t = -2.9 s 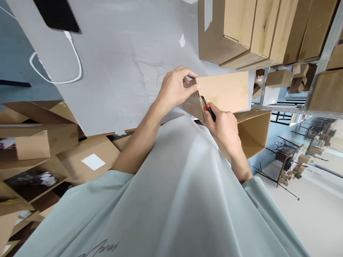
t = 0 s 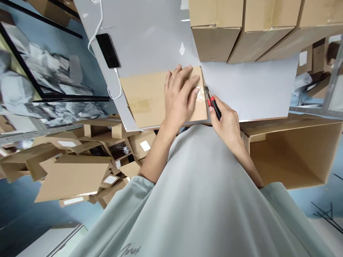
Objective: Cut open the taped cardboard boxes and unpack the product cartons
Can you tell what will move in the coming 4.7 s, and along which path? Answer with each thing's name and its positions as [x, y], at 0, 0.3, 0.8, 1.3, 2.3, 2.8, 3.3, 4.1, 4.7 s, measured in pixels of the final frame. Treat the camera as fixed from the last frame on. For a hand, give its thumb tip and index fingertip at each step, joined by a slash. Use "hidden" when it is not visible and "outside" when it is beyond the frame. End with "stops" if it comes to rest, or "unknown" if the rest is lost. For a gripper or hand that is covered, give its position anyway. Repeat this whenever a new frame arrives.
taped brown cardboard box: [161, 98] [160, 99] [159, 99] [161, 101] [157, 101] [164, 97] [186, 99] [180, 97] [180, 99]
red and black utility knife: [213, 104] [208, 108] [203, 108] [205, 119] [231, 97] [216, 117] stops
left hand: [201, 91]/[201, 79] [200, 92]/[201, 80] [199, 92]/[203, 81] [199, 94]/[202, 84] [97, 95]/[100, 95] [105, 93]/[114, 95] [136, 83]/[143, 83] [175, 121]/[181, 121] [186, 126]/[184, 126]
right hand: [210, 106]/[207, 96] [210, 109]/[206, 99] [208, 108]/[206, 101] [204, 117]/[200, 117] [230, 103]/[236, 95] [198, 89]/[198, 96] [216, 93]/[226, 85] [195, 82]/[193, 81] [191, 62]/[193, 69]

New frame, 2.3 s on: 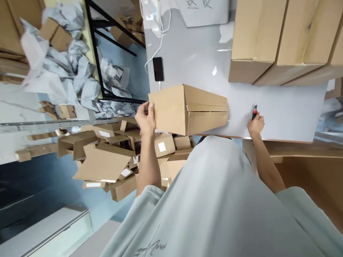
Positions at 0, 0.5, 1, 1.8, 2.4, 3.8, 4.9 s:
taped brown cardboard box: [188, 111] [194, 109] [213, 112] [210, 111] [210, 113] [211, 117] [211, 117]
red and black utility knife: [255, 114] [249, 127] stops
green and pink product carton: hidden hidden hidden [219, 109] [219, 109] [212, 117] [209, 120]
left hand: [150, 102]/[151, 102] [155, 101]/[159, 103] [180, 96]/[184, 96] [205, 130]/[210, 131] [213, 136]/[211, 136] [202, 132]/[198, 100] [198, 138]/[191, 101]
right hand: [252, 120]/[258, 113] [228, 105]/[224, 111] [244, 111]/[252, 104] [228, 100]/[225, 99] [228, 86]/[228, 90] [224, 135]/[220, 105] [236, 158]/[240, 91]

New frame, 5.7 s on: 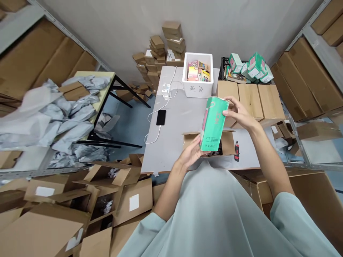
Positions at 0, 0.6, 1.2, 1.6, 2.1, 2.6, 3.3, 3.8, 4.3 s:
green and pink product carton: [214, 125] [212, 124] [214, 124] [213, 126] [217, 122] [217, 125] [217, 124] [208, 142] [228, 113]
left hand: [202, 137]/[207, 135] [201, 142]/[207, 140] [211, 141]/[205, 124] [199, 140]/[207, 136] [210, 139]/[205, 127] [201, 138]/[205, 135] [197, 127]/[205, 128] unknown
right hand: [221, 113]/[221, 102] [223, 111]/[217, 98] [215, 113]/[216, 101] [222, 111]/[217, 95] [220, 109]/[222, 101] [227, 110]/[222, 101] [215, 134]/[217, 119] [209, 147]/[205, 141] unknown

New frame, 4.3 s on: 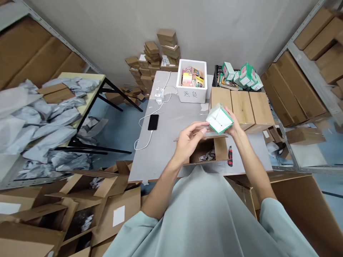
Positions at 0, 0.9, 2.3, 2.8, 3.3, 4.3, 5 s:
taped brown cardboard box: [204, 151] [204, 151] [204, 151] [204, 151] [186, 158] outside outside
green and pink product carton: [219, 119] [230, 110] [237, 71] stops
left hand: [207, 129]/[209, 126] [228, 119]/[218, 119] [229, 80]/[225, 79] [166, 144]/[165, 150] [150, 180]/[156, 175] outside [107, 215]/[112, 210]

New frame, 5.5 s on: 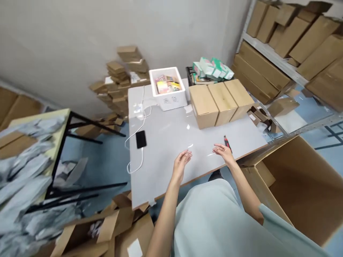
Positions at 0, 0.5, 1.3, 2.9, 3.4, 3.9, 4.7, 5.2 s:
taped brown cardboard box with white label: [240, 96] [237, 96] [251, 106] [197, 140] [196, 143] [198, 147] [195, 145] [194, 147]
left hand: [188, 153]/[188, 151] [240, 113]/[236, 110] [247, 110]/[243, 103] [177, 157]/[178, 153] [164, 163]/[174, 161] [171, 159]/[178, 159] [160, 160]/[172, 158] [163, 162]/[172, 162]
right hand: [214, 148]/[214, 145] [248, 101]/[250, 100] unknown

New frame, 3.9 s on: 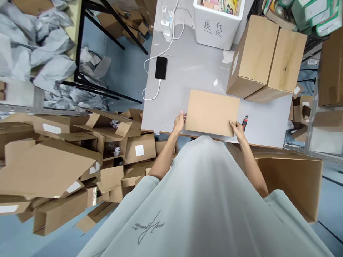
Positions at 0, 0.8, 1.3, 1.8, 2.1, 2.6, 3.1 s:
taped brown cardboard box with white label: [212, 113] [210, 110] [208, 111] [208, 110] [206, 108] [203, 110] [209, 111]
left hand: [182, 109]/[188, 112] [171, 106]/[183, 110] [173, 109]/[182, 113] [184, 116]/[187, 118] [175, 112]/[183, 116] [176, 111]/[182, 119] [184, 109]/[187, 114]
right hand: [230, 120]/[230, 122] [245, 119]/[240, 117] [240, 120]/[238, 120] [225, 126]/[226, 123] [231, 123]/[228, 122] [226, 122]/[222, 124] [232, 119]/[235, 117]

